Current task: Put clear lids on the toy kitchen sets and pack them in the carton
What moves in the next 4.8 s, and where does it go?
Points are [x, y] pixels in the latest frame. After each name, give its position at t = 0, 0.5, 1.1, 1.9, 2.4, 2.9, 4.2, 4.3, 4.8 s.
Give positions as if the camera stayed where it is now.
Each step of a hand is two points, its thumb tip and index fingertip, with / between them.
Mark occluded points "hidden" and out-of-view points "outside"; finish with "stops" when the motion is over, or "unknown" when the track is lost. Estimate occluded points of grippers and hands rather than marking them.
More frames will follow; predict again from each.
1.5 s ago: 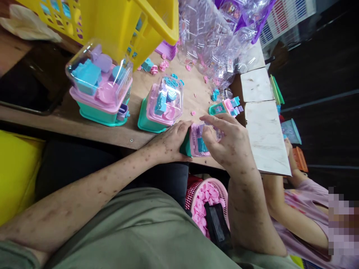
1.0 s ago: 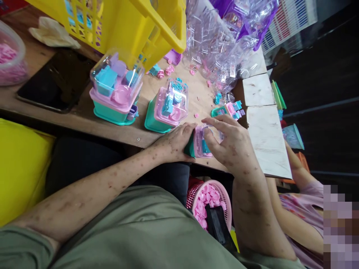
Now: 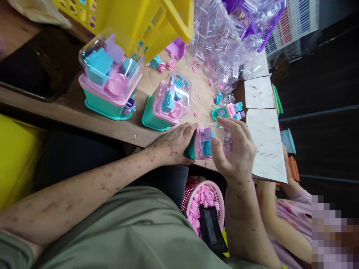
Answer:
teal and pink toy kitchen set: [202, 143] [201, 143] [198, 143] [192, 126] [191, 109] stops
teal and pink toy kitchen set: [228, 112] [228, 112] [228, 112] [228, 112] [223, 116] [196, 149] [195, 150] [196, 150] [198, 148]
clear plastic lid: [219, 140] [212, 141] [208, 142] [198, 122] [199, 102] stops
clear plastic lid: hidden hidden hidden hidden hidden hidden [239, 97] [241, 97] [260, 145]
left hand: [191, 160]/[201, 127] [192, 161]/[202, 126] [192, 160]/[201, 130] [186, 151]/[176, 157] [198, 165]/[209, 135] [195, 162]/[203, 130] [195, 167]/[209, 134] [196, 166]/[210, 134] [198, 166]/[208, 134]
right hand: [213, 137]/[214, 119] [213, 128]/[202, 120] [208, 133]/[200, 122] [214, 111]/[209, 100] [235, 110]/[240, 108] [237, 98]/[233, 95] [230, 99]/[241, 93] [233, 99]/[242, 92] [245, 170]/[266, 118]

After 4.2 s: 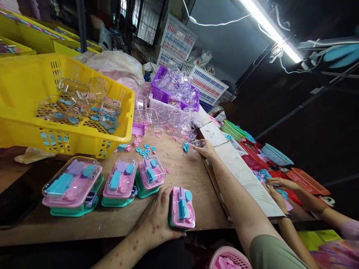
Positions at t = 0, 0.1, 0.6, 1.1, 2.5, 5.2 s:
clear plastic lid: [199, 143] [199, 144] [204, 192] [184, 206] [188, 202] hidden
left hand: [180, 236]/[177, 190] [181, 235]/[178, 190] [183, 234]/[176, 191] [185, 228]/[173, 186] [184, 231]/[174, 188] unknown
right hand: [192, 147]/[199, 140] [193, 148]/[198, 140] [202, 227]/[195, 169] [170, 221]/[170, 192] [175, 196]/[171, 185] unknown

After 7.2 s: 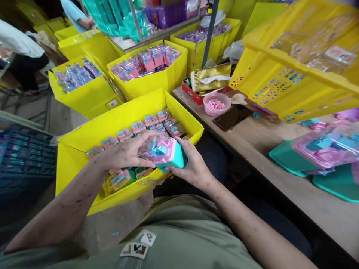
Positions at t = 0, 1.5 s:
teal and pink toy kitchen set: [164, 153] [97, 163]
left hand: [155, 166]/[161, 136] [104, 164]/[103, 158]
right hand: [166, 170]/[172, 138] [193, 164]/[187, 149]

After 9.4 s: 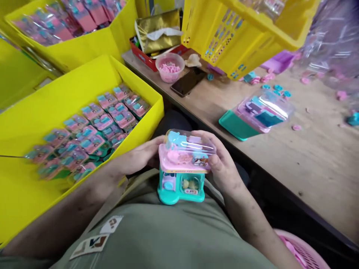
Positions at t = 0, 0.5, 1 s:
teal and pink toy kitchen set: [183, 170] [183, 173] [173, 164]
left hand: [169, 144]/[178, 144] [179, 173]/[174, 151] [163, 169]/[164, 138]
right hand: [207, 158]/[194, 137] [192, 203]/[196, 139] [177, 194]/[190, 136]

